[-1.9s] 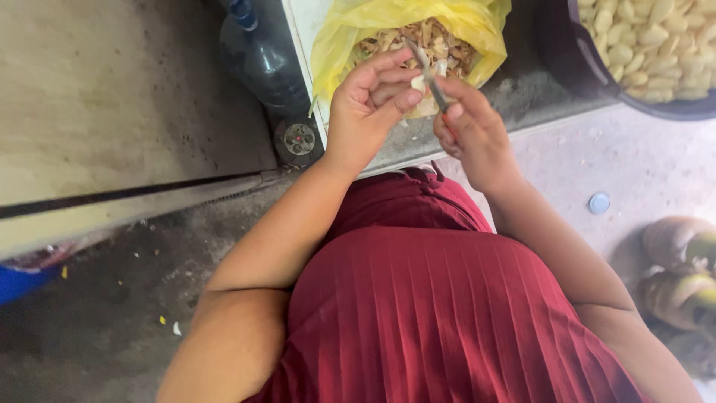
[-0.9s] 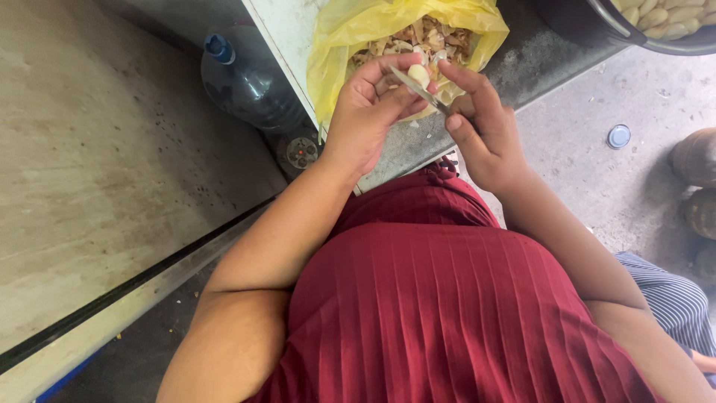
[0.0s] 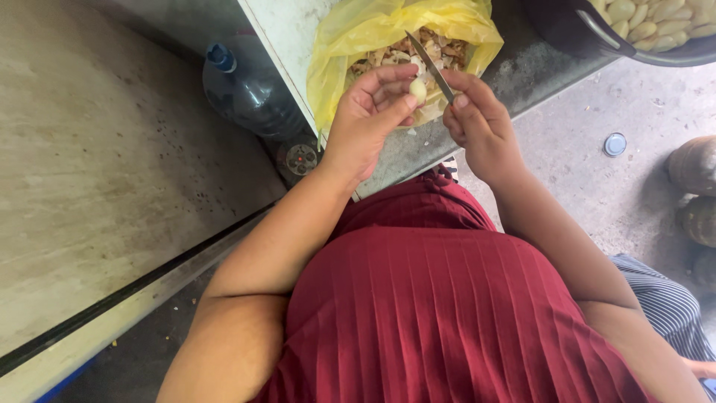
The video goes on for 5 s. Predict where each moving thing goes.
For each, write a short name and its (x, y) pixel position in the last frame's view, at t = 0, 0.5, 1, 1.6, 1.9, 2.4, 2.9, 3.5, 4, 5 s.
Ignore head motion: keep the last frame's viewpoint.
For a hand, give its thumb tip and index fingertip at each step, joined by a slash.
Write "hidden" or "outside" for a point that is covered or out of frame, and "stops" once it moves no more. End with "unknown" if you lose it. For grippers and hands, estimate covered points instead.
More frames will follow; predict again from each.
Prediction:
small knife with orange handle: (446, 92) (434, 82) (431, 86) (435, 88) (434, 88) (446, 82) (438, 83) (429, 92) (435, 85) (429, 97)
garlic clove: (417, 91) (415, 82) (409, 75) (408, 77) (410, 78) (417, 85) (412, 81) (409, 81) (402, 78) (399, 85)
left hand: (411, 100)/(413, 68) (411, 93)/(407, 66) (406, 88)/(399, 54) (404, 88)/(396, 50) (407, 89)/(397, 51) (411, 96)/(396, 48) (403, 92)/(388, 48) (401, 92)/(397, 74) (392, 89)/(394, 67) (390, 91)/(390, 53)
right hand: (461, 100)/(443, 78) (445, 90)/(440, 76) (441, 91)/(421, 73) (449, 91)/(423, 79) (449, 90)/(423, 79) (460, 82)/(434, 68) (452, 86)/(430, 69) (444, 95)/(420, 77) (450, 88)/(426, 73) (441, 99)/(416, 80)

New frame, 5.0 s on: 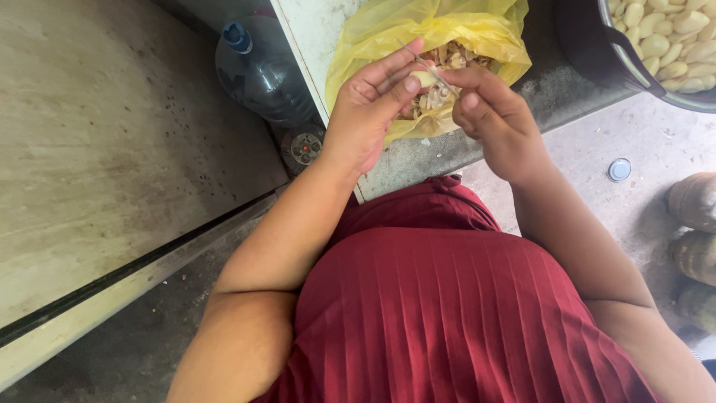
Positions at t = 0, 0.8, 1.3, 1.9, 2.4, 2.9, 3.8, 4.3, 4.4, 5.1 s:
small knife with orange handle: (454, 94) (470, 84) (468, 86) (473, 90) (463, 90) (492, 77) (495, 70) outside outside outside
garlic clove: (423, 79) (423, 86) (418, 86) (425, 79) (427, 81) (423, 85) (469, 86) outside outside hidden
left hand: (414, 84)/(417, 46) (421, 99)/(406, 34) (417, 99)/(403, 43) (425, 89)/(412, 60) (427, 88)/(414, 67) (426, 93)/(415, 68) (431, 104)/(429, 72) (583, 41)/(602, 3) (626, 29)/outside outside
right hand: (467, 97)/(442, 75) (484, 93)/(463, 73) (478, 88)/(459, 76) (488, 87)/(465, 72) (478, 88)/(452, 76) (477, 91)/(467, 71) (474, 93)/(477, 48) outside outside outside

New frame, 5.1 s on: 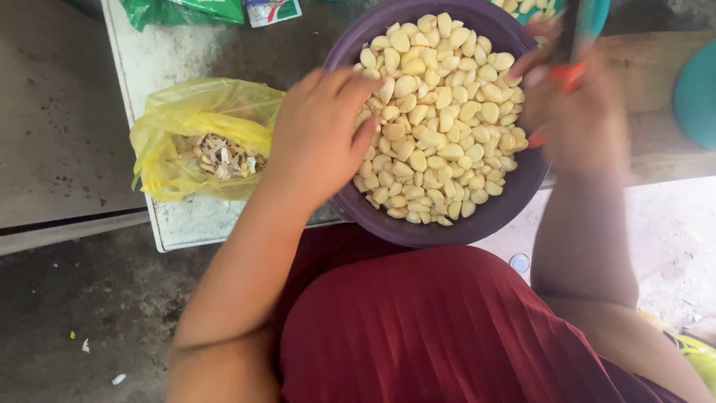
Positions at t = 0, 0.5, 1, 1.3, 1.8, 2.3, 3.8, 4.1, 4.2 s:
small knife with orange handle: (567, 56) (502, 127) (431, 146) (356, 183) (294, 174) (297, 167) hidden hidden (529, 114)
garlic clove: hidden hidden (379, 130) (335, 156) (267, 167) (255, 163) hidden hidden hidden
left hand: (373, 122)/(375, 88) (397, 75)/(413, 47) (371, 143)/(370, 122) (326, 174)/(323, 149) (261, 184)/(254, 150) (257, 175)/(235, 130) (371, 169)/(383, 151) (399, 179)/(410, 160) (411, 179)/(420, 157)
right hand: (537, 79)/(544, 40) (481, 148)/(480, 105) (433, 159)/(419, 112) (365, 195)/(349, 143) (306, 191)/(288, 158) (299, 182)/(294, 143) (549, 100)/(572, 86) (547, 112)/(561, 105) (517, 130)/(528, 118)

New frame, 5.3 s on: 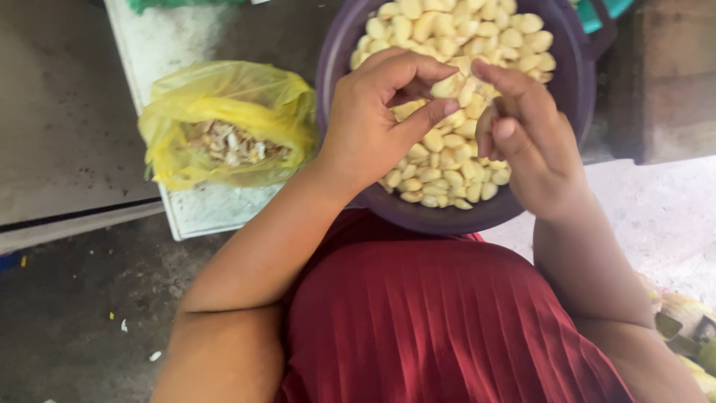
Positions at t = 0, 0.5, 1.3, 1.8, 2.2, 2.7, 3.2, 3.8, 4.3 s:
small knife with orange handle: (492, 109) (378, 141) (328, 127) (307, 134) (318, 127) (310, 132) (312, 133) (314, 119) (306, 130)
garlic clove: (447, 87) (351, 118) (305, 127) (295, 126) (296, 123) (295, 120) (294, 123) (287, 124) (295, 118)
left hand: (452, 104)/(446, 70) (353, 135)/(342, 114) (311, 137)/(302, 126) (300, 134)/(300, 127) (300, 133)/(296, 120) (297, 131)/(288, 120) (302, 132)/(284, 128) (296, 131)/(282, 118) (303, 128)/(290, 117)
right hand: (498, 122)/(482, 66) (390, 159)/(365, 106) (331, 136)/(310, 102) (314, 142)/(298, 116) (326, 136)/(306, 103) (314, 141)/(292, 109) (327, 146)/(306, 112) (328, 130)/(312, 105) (314, 139)/(295, 106)

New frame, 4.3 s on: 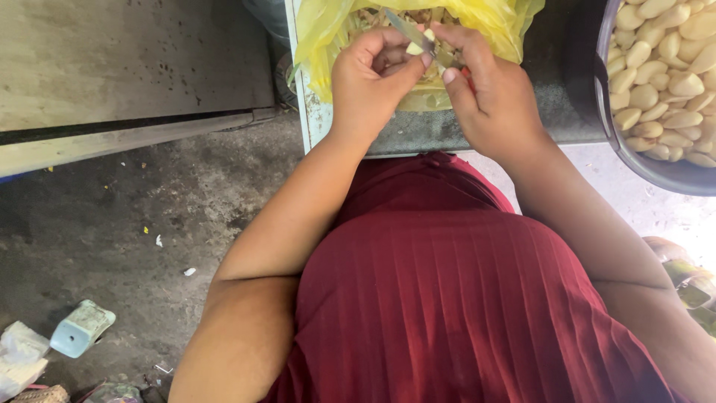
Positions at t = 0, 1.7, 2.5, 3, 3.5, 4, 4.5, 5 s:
small knife with orange handle: (444, 59) (560, 46) outside outside outside outside outside (602, 154)
garlic clove: (421, 43) (509, 61) hidden hidden hidden hidden hidden hidden
garlic clove: hidden hidden hidden hidden hidden outside outside (555, 108)
left hand: (426, 58)/(414, 40) (510, 75)/(515, 35) outside outside unknown
right hand: (448, 73)/(442, 27) (521, 56)/outside outside outside outside outside outside (580, 166)/(606, 122)

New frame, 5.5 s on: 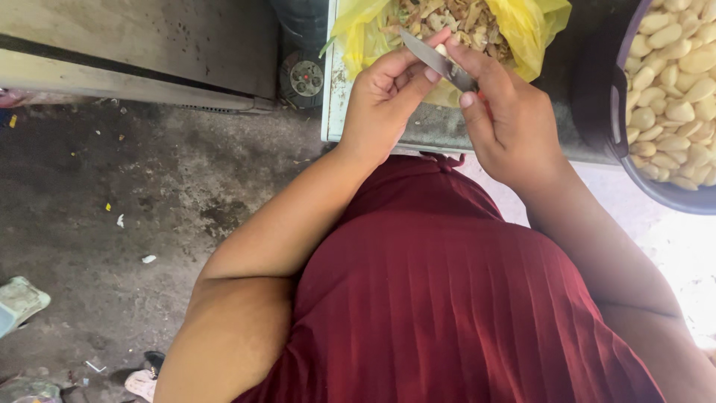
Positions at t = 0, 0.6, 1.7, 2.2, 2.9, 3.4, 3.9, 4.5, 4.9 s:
small knife with orange handle: (462, 79) (460, 66) (454, 65) (453, 62) (473, 47) (487, 37) (496, 33) (491, 39) (488, 40)
garlic clove: (440, 53) (431, 50) (432, 47) (429, 43) (428, 36) (451, 43) (444, 37) (454, 39) (451, 40)
left hand: (435, 74)/(442, 39) (425, 64)/(431, 28) (425, 61)/(430, 28) (422, 57)/(428, 25) (425, 49)/(420, 27) (448, 59)/(452, 23) (444, 53)/(440, 20) (451, 59)/(462, 17) (450, 58)/(454, 14)
right hand: (467, 94)/(458, 46) (470, 79)/(451, 46) (459, 77)/(446, 41) (465, 72)/(444, 38) (486, 50)/(479, 21) (500, 43)/(474, 20) (500, 43)/(488, 10) (491, 53)/(481, 25) (488, 53)/(475, 23)

